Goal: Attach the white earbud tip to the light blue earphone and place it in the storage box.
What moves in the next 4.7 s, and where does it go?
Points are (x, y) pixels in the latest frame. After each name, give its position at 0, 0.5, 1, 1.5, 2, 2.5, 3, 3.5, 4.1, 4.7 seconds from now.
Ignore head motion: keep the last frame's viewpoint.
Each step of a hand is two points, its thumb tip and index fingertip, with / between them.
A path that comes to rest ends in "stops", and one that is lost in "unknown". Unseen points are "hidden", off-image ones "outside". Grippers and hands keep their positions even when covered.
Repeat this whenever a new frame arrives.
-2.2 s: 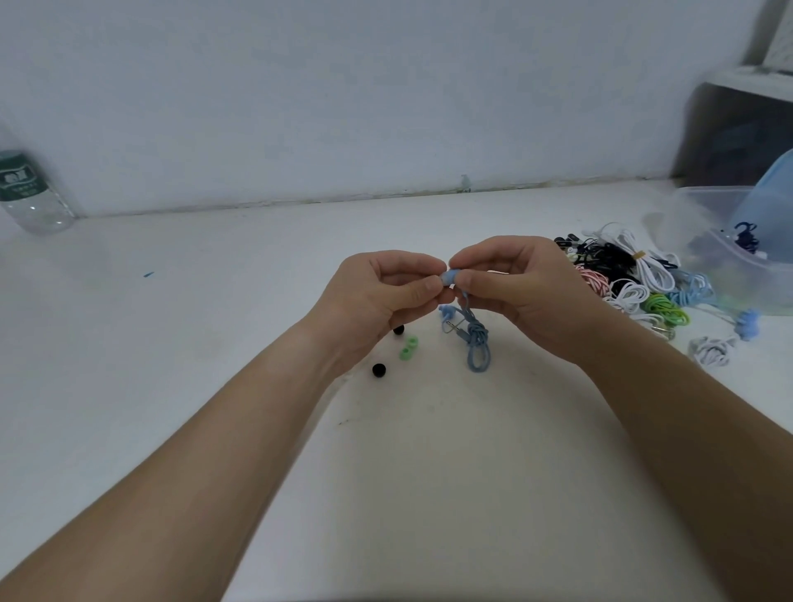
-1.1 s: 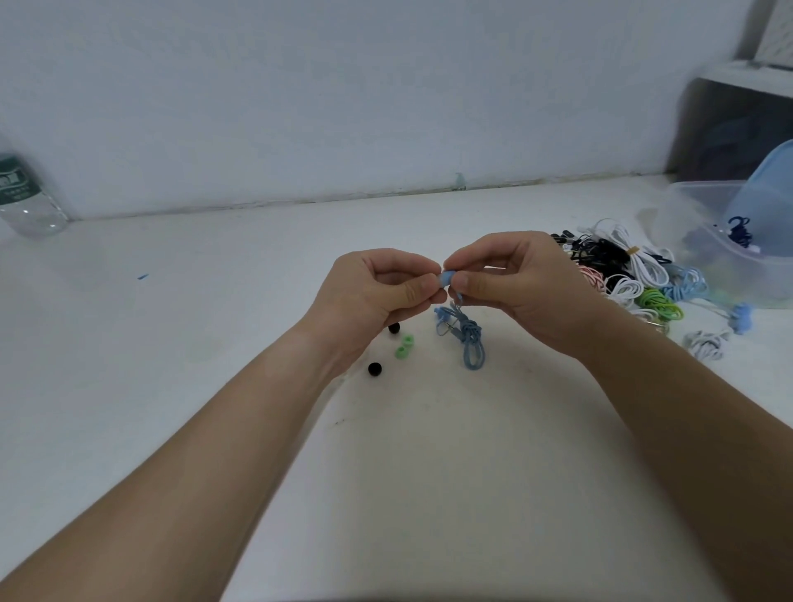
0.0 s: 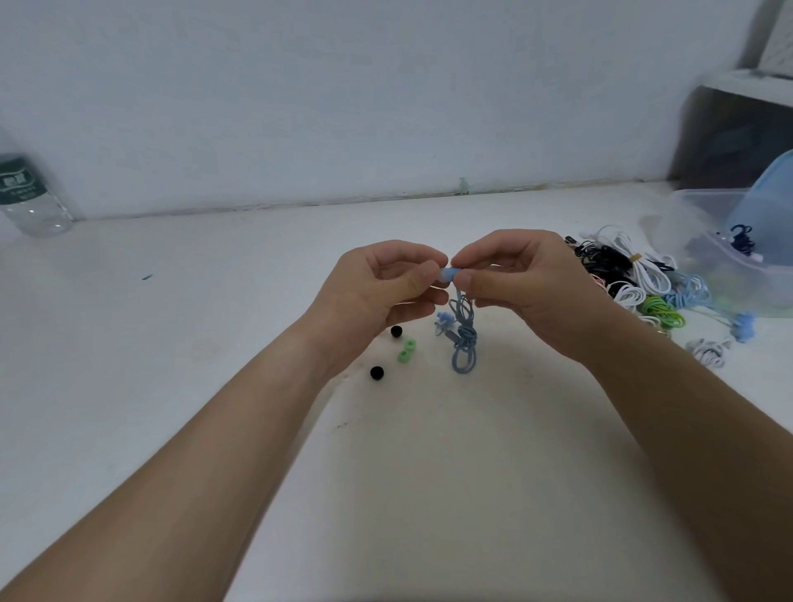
light blue earphones with looped cord: (462, 331) (453, 329) (450, 335) (454, 315) (448, 308) (484, 278) (487, 276) (468, 299) (476, 330) (473, 331)
left hand: (433, 269)/(443, 265) (440, 272)/(455, 258) (437, 273)/(452, 259) (438, 269)/(448, 253) (440, 255)/(436, 243) (443, 309)/(454, 270) (444, 294)/(430, 279) (432, 284)/(440, 271) (371, 243)/(392, 241) (384, 292)/(402, 297)
right hand: (457, 280)/(456, 266) (450, 293)/(455, 306) (423, 325)/(440, 326) (468, 303)/(447, 294) (448, 315)/(426, 309) (491, 272)/(459, 264) (485, 271)/(473, 269) (479, 268)/(461, 257) (474, 259)/(458, 242) (465, 274)/(450, 271)

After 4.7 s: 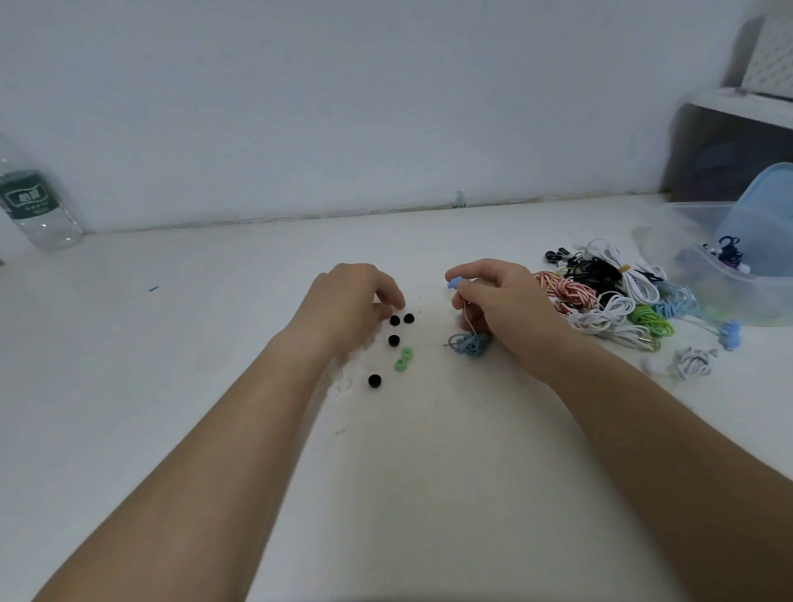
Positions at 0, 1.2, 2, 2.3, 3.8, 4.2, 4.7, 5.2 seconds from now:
left hand: (383, 302)/(400, 307) (427, 289)/(433, 281) (432, 297)/(434, 291) (435, 297)/(436, 290) (429, 292)/(436, 285) (430, 291)/(439, 285) (432, 290)/(440, 283) (443, 280)/(436, 275)
right hand: (461, 284)/(446, 282) (453, 282)/(443, 278) (453, 291)/(439, 280) (453, 292)/(441, 282) (453, 288)/(442, 281) (452, 289)/(440, 283) (453, 287)/(445, 279) (479, 274)/(458, 265)

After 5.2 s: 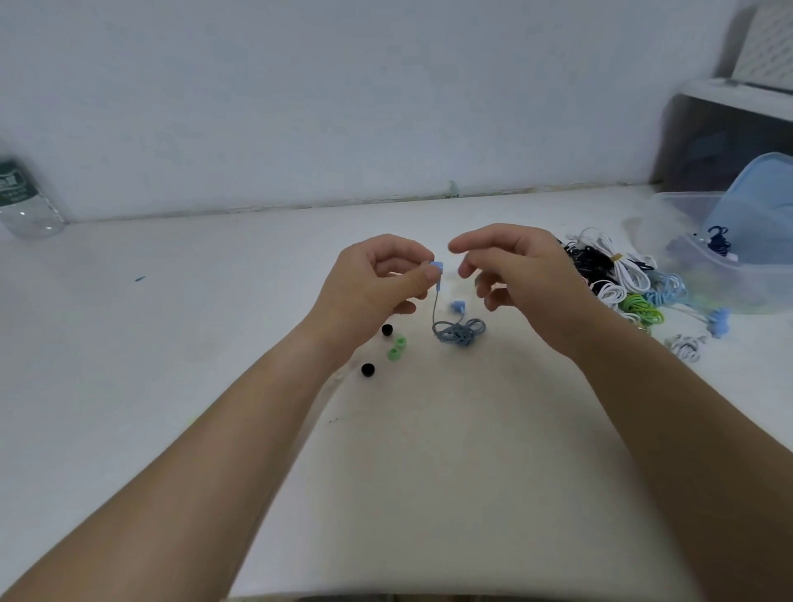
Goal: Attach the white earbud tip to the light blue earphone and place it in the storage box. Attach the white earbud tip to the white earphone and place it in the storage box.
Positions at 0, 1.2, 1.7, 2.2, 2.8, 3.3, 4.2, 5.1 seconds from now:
light blue earphones with looped cord: (460, 329) (664, 173) hidden hidden hidden hidden hidden hidden
white earphones: (684, 348) (684, 348) (684, 348) (694, 345) (593, 324) (471, 325) (480, 334) (472, 322)
left hand: (436, 268)/(429, 263) (641, 203)/(618, 194) (734, 215)/(736, 208) (696, 365)/(665, 345) (579, 326)/(593, 334) (440, 322)/(451, 309) (442, 299)/(436, 294) (335, 328)/(336, 328)
right hand: (472, 262)/(451, 253) (644, 202)/(654, 180) (777, 202)/(778, 184) (739, 351)/(677, 319) (610, 320)/(605, 317) (477, 316)/(472, 318) (463, 303)/(456, 299) (426, 290)/(416, 291)

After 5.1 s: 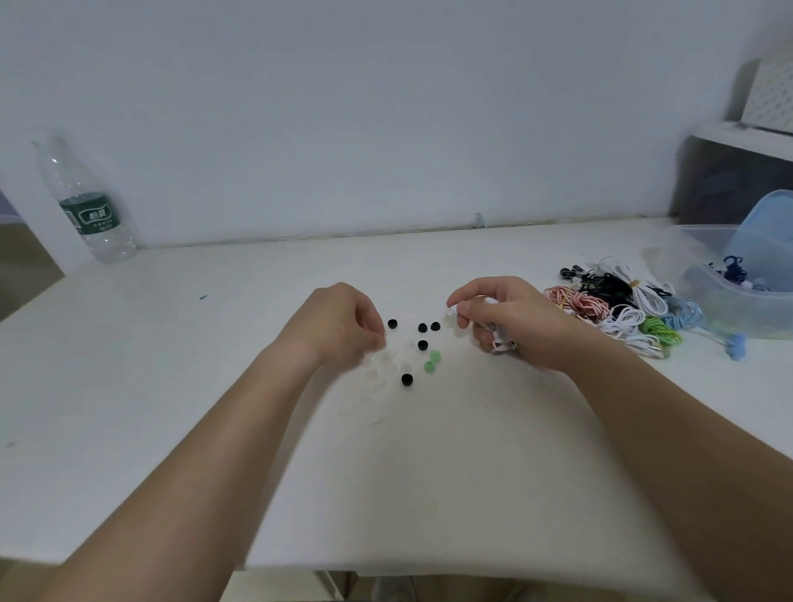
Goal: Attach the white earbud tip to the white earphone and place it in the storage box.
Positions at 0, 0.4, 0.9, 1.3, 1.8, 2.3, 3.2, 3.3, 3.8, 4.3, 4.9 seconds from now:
white earphones: (501, 340) (500, 339) (509, 317) (506, 314) (506, 315) (507, 314) (510, 315) (511, 317) (508, 318) (501, 326) (531, 357)
white earbud tip: hidden (381, 333) (461, 275) (466, 274) (468, 278) (467, 280) (470, 283) (470, 284) (473, 285) hidden hidden
left hand: (377, 342)/(379, 342) (378, 327)/(377, 331) (454, 281)/(458, 272) (456, 281)/(461, 269) (460, 284)/(462, 271) (461, 287)/(459, 273) (465, 290)/(465, 277) (464, 290)/(465, 276) (472, 288)/(470, 278) (476, 297)/(473, 286) (490, 333)/(485, 331)
right hand: (459, 311)/(450, 311) (464, 310)/(455, 308) (487, 278)/(479, 271) (482, 274)/(480, 267) (479, 278)/(477, 273) (475, 281)/(473, 279) (479, 287)/(471, 280) (479, 286)/(474, 282) (479, 291)/(474, 283) (504, 276)/(489, 279) (476, 313)/(473, 324)

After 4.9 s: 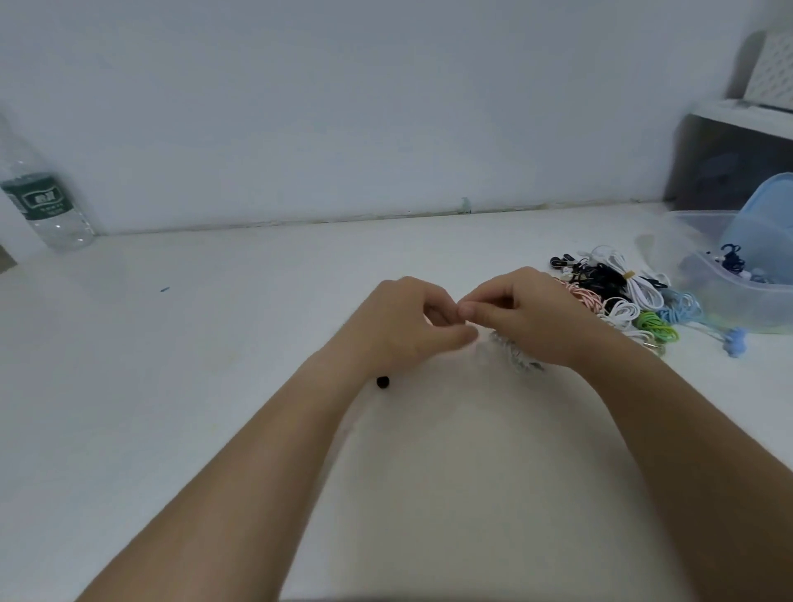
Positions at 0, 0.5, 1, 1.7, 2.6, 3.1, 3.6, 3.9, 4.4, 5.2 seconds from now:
white earphones: (517, 353) (480, 344) (480, 344) (472, 338) (468, 338) (467, 341) (466, 342) (466, 340) (462, 342) (458, 333)
white earbud tip: hidden (330, 333) (340, 291) (425, 297) (434, 303) (438, 309) (440, 312) (440, 310) (441, 308) (449, 288)
left hand: (472, 330)/(467, 328) (328, 334)/(321, 334) (334, 285)/(331, 278) (409, 305)/(422, 292) (428, 309)/(428, 299) (434, 319)/(432, 304) (437, 321)/(439, 306) (439, 317)/(440, 301) (435, 315)/(440, 300) (449, 291)/(451, 279)
right hand: (457, 308)/(454, 319) (455, 302)/(435, 296) (447, 310)/(442, 307) (450, 302)/(444, 293) (448, 304)/(445, 297) (450, 309)/(444, 305) (450, 315)/(444, 308) (454, 309)/(444, 304) (453, 303)/(442, 300) (458, 312)/(448, 291)

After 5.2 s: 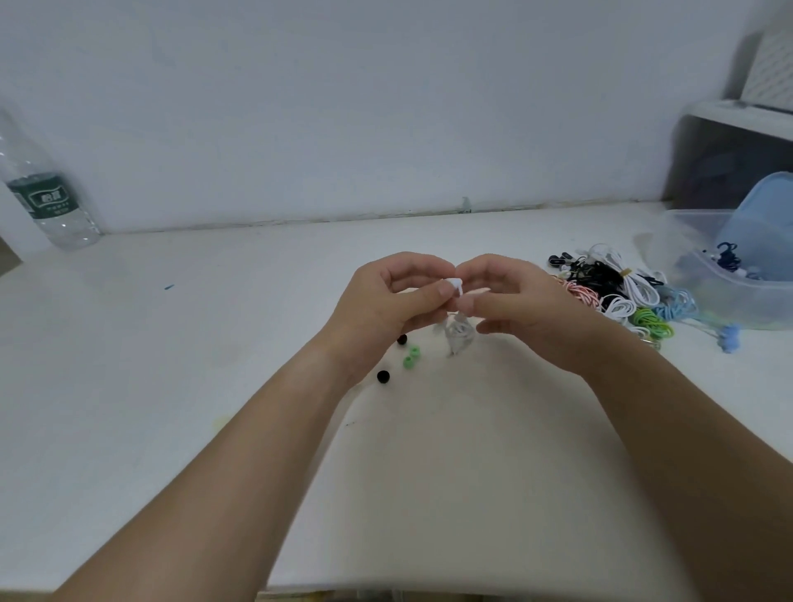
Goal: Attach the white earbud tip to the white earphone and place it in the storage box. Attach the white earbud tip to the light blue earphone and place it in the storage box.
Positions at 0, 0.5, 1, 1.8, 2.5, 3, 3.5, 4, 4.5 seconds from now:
white earphones: (458, 328) (511, 249) (780, 198) hidden hidden (759, 267) stops
light blue earphones with tightly wound cord: (677, 305) (677, 305) (677, 305) (667, 308) (677, 197) (508, 269) (502, 338) (502, 369) (472, 336)
left hand: (450, 287)/(452, 276) (482, 253)/(482, 238) (771, 213)/(745, 207) (623, 285)/(641, 286) (621, 284)/(648, 280) (512, 302)/(517, 314) (468, 336)/(477, 348) (477, 305)/(495, 331) (360, 279)/(371, 273)
right hand: (458, 308)/(449, 287) (487, 258)/(498, 247) (749, 212)/(752, 204) (692, 294)/(669, 290) (713, 187)/(710, 193) (532, 262)/(530, 269) (520, 318)/(519, 318) (491, 335)/(483, 315) (472, 283)/(463, 287)

